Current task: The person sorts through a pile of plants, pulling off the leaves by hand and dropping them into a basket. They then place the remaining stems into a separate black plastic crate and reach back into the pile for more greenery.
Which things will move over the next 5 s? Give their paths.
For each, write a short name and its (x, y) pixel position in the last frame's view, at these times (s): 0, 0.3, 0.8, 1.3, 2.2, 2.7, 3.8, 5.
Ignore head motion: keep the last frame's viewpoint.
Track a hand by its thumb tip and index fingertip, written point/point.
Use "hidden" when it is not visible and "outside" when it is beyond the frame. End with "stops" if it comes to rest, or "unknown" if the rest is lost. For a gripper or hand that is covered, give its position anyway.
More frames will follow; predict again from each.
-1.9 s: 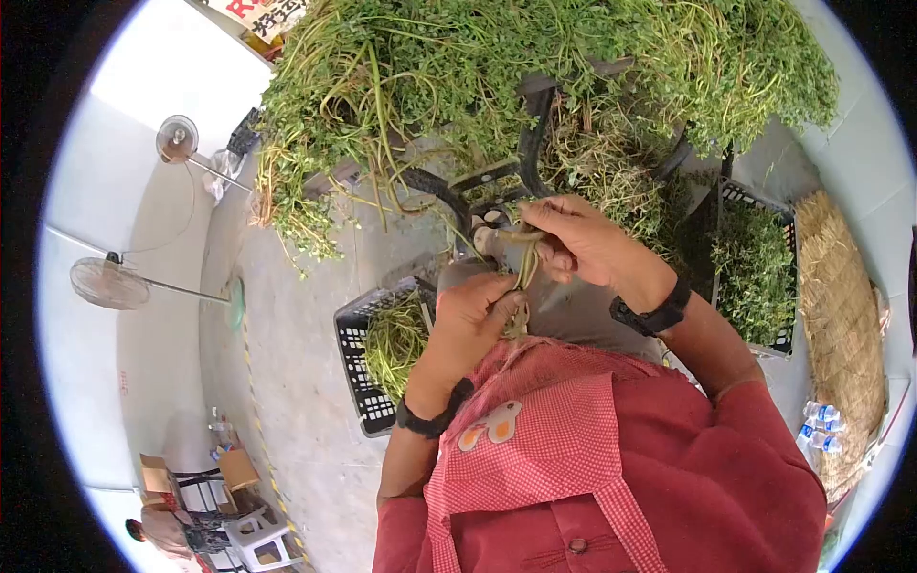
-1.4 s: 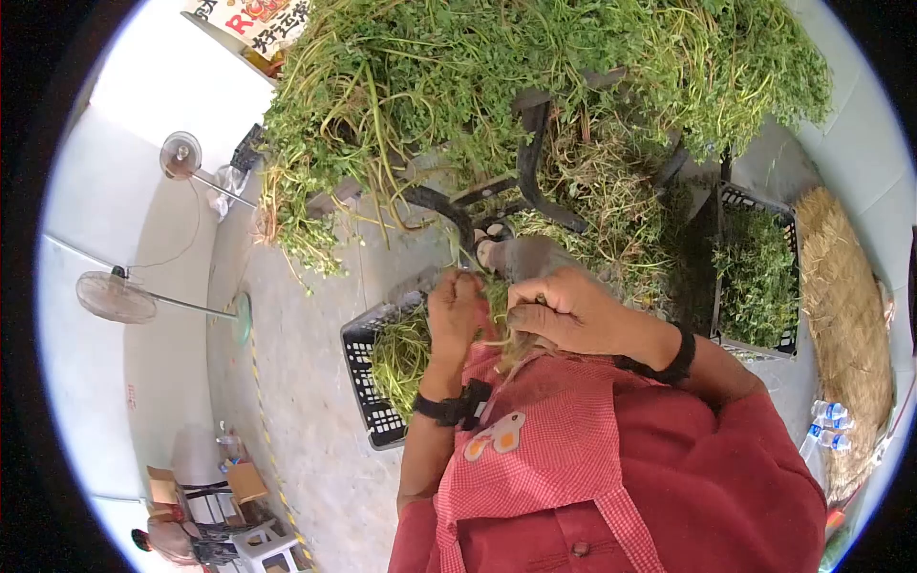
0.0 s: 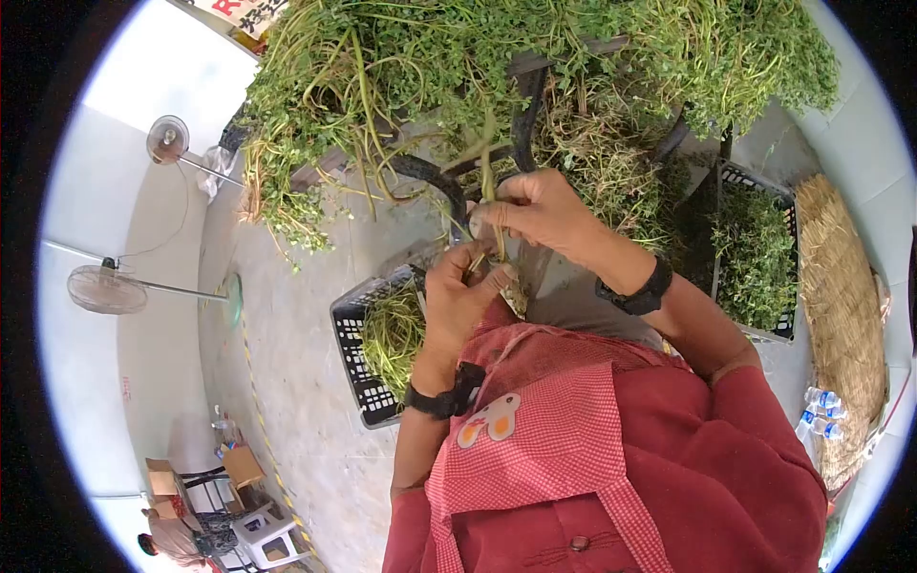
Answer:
branched yellowish plant stem: (491, 208) (504, 202) (530, 205) (551, 206) (559, 196) (554, 196) (561, 195) (576, 215)
left hand: (508, 266)/(503, 253) (499, 266)/(494, 256) (458, 259)/(468, 270) (497, 263)/(500, 253) (527, 274)/(518, 270) (521, 262)/(520, 272) (454, 255)/(468, 267) (585, 307)/(599, 289)
right hand: (482, 215)/(494, 223) (492, 193)/(503, 208) (531, 166)/(526, 175) (580, 127)/(559, 142) (576, 136)/(553, 153) (579, 142)/(557, 162) (603, 123)/(573, 137) (617, 119)/(591, 127)

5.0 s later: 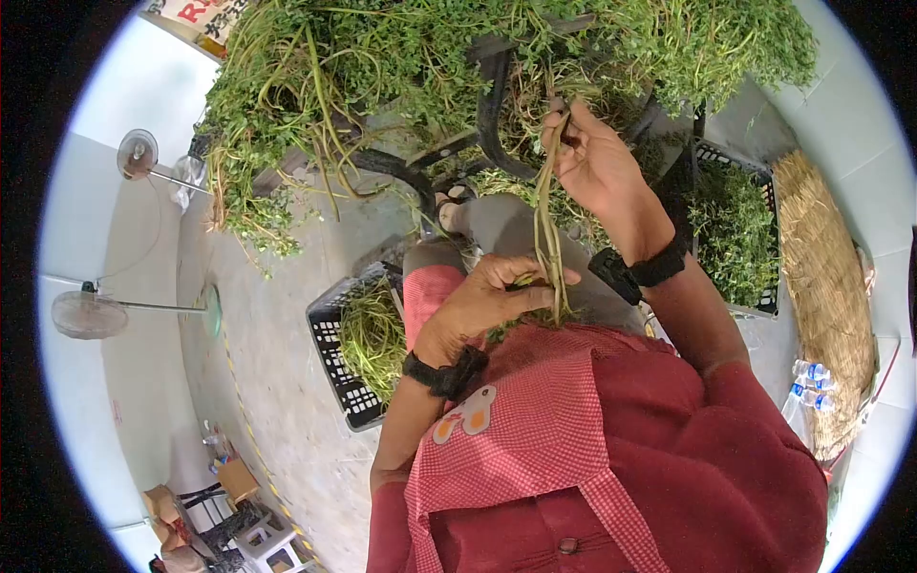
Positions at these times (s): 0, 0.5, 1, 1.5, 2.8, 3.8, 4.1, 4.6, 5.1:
branched yellowish plant stem: (545, 201) (563, 180) (573, 174) (574, 175) (550, 142) (559, 128) (571, 137) (560, 117) (536, 114)
left hand: (559, 297)/(573, 276) (554, 286)/(556, 275) (531, 277)/(533, 258) (519, 294)/(517, 276) (445, 245)/(447, 249) (504, 263)/(510, 248) (483, 261)/(494, 270) (444, 250)/(456, 255) (513, 248)/(522, 242)
right hand: (584, 98)/(556, 107) (603, 75)/(576, 81) (622, 83)/(592, 89) (630, 92)/(598, 90) (608, 40)/(567, 50) (660, 33)/(619, 29) (676, 45)/(640, 30) (695, 12)/(636, 10) (653, 7)/(619, 5)

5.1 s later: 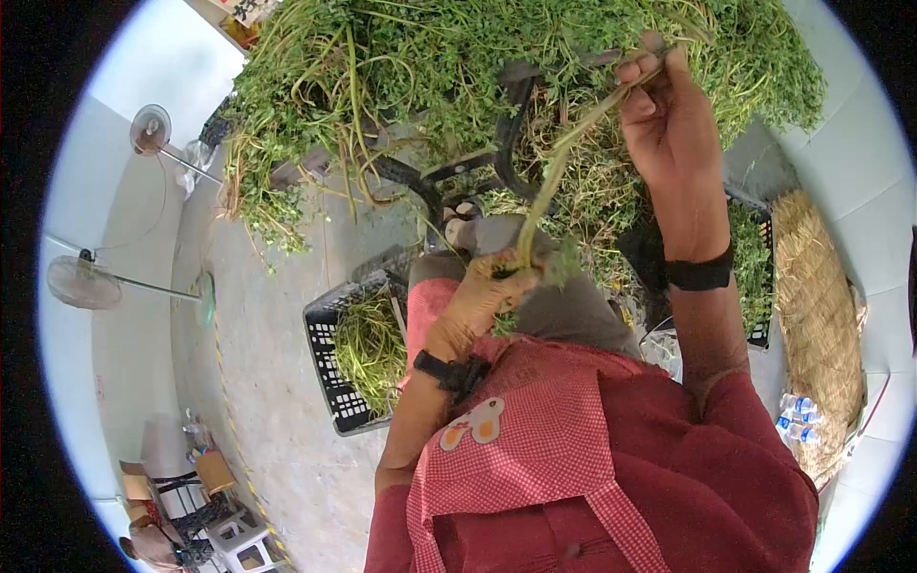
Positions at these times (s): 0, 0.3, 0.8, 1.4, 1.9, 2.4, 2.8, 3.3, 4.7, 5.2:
branched yellowish plant stem: (566, 143) (599, 178) (623, 183) (622, 192) (657, 195) (709, 201) (629, 166) (552, 188) (487, 234) (456, 275)
small bunch of plucked leaves: (504, 324) (509, 317) (502, 333) (472, 289) (446, 294) (704, 226) hidden hidden hidden hidden
left hand: (529, 266)/(536, 262) (525, 287)/(526, 283) (517, 289)/(520, 292) (460, 241)/(466, 251) (460, 297)/(452, 272) (670, 180)/(668, 200) (632, 208)/(644, 216) (539, 230)/(560, 226) (470, 261)/(466, 235) (489, 265)/(486, 240)
right hand: (682, 55)/(653, 51) (727, 74)/(706, 62) (729, 82)/(700, 79) (763, 118)/(714, 117) (717, 148)/(730, 118) (728, 258)/(705, 263) (690, 176)/(660, 183) (563, 156)/(545, 167) (517, 183)/(505, 191) (515, 206)/(505, 211)

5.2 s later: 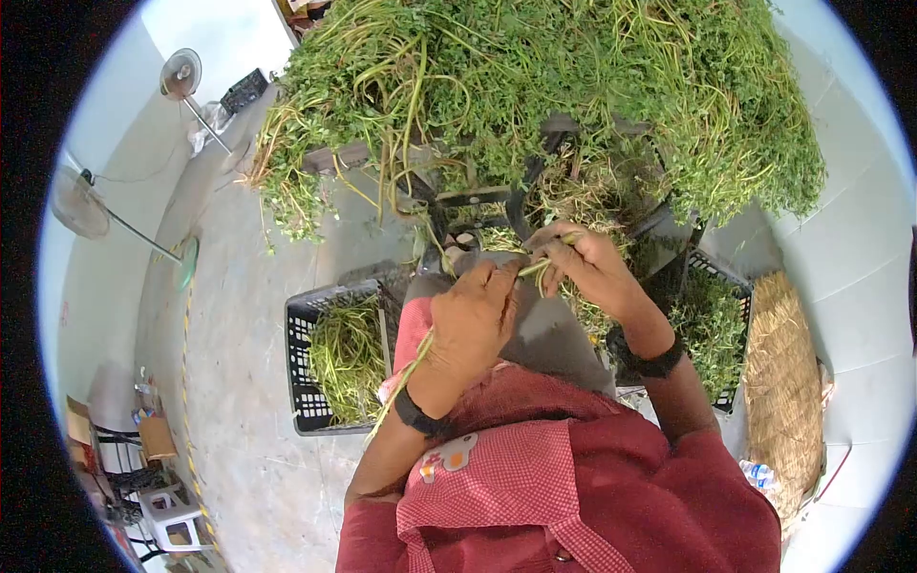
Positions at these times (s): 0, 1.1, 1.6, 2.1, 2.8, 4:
branched yellowish plant stem: (480, 294) (368, 278) (350, 276) (296, 315) hidden hidden
long curved green plant stem: (414, 97) (414, 97) (414, 97) (414, 97) (414, 97) (469, 47)
left hand: (511, 291)/(513, 268) (300, 217)/(322, 223) (250, 234)/(257, 242) (189, 283)/(209, 293) (419, 343)/(409, 321) unknown
right hand: (548, 243)/(534, 246) (572, 246)/(580, 193) (501, 322)/(491, 311) (515, 328)/(512, 323) (459, 178)/(460, 188) (507, 53)/(493, 67)

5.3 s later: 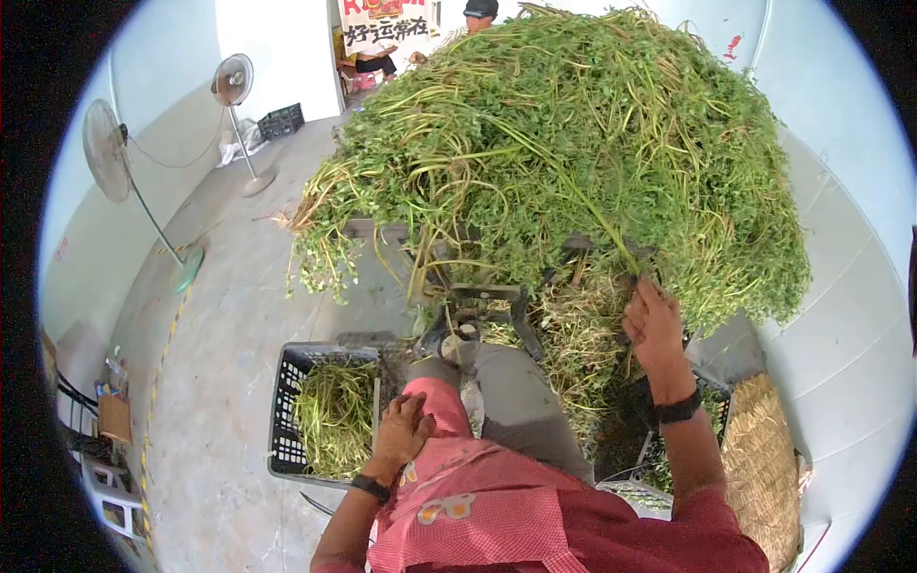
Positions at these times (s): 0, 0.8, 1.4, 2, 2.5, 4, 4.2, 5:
long curved green plant stem: (595, 215) (567, 220) (591, 303) (479, 395) (463, 400) (522, 392) (527, 421) (477, 408)
left hand: (431, 421)/(421, 397) (430, 418)/(424, 394) (522, 424)/(534, 421) (439, 374)/(452, 376) (467, 395)/(480, 397) (520, 397)/(525, 398) (512, 399)/(511, 392) (453, 330)/(479, 328)
right hand: (644, 278)/(638, 286) (598, 265)/(582, 272) (589, 337)/(564, 346) (513, 430)/(499, 421) (508, 412)/(502, 403) (544, 360)/(545, 358) (508, 424)/(511, 412) (512, 425)/(513, 415)

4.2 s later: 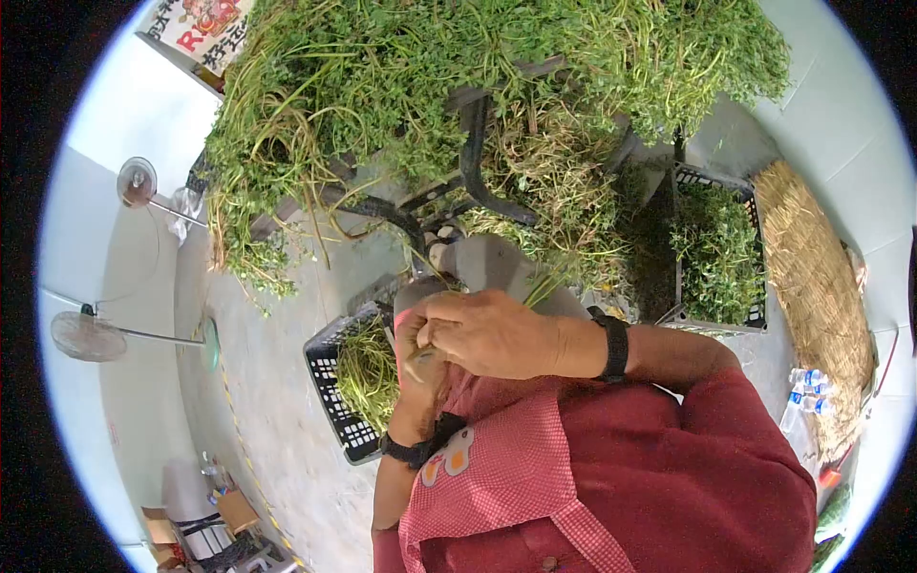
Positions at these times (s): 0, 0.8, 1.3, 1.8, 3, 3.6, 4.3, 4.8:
long curved green plant stem: (480, 332) (422, 341) (403, 331) (392, 322) (374, 333) (397, 349) (374, 345) (348, 343)
left hand: (451, 315)/(453, 304) (336, 285)/(357, 268) (355, 311)/(381, 309) (398, 316)/(413, 308) (317, 337)/(343, 326) (336, 347)/(365, 343) (274, 355)/(303, 346) (240, 349)/(266, 341)
right hand: (444, 354)/(438, 340) (479, 337)/(480, 323) (460, 326)/(456, 319) (454, 282)/(460, 272) (470, 318)/(471, 303) (506, 293)/(512, 298) (491, 299)/(478, 279) (463, 324)/(455, 304)

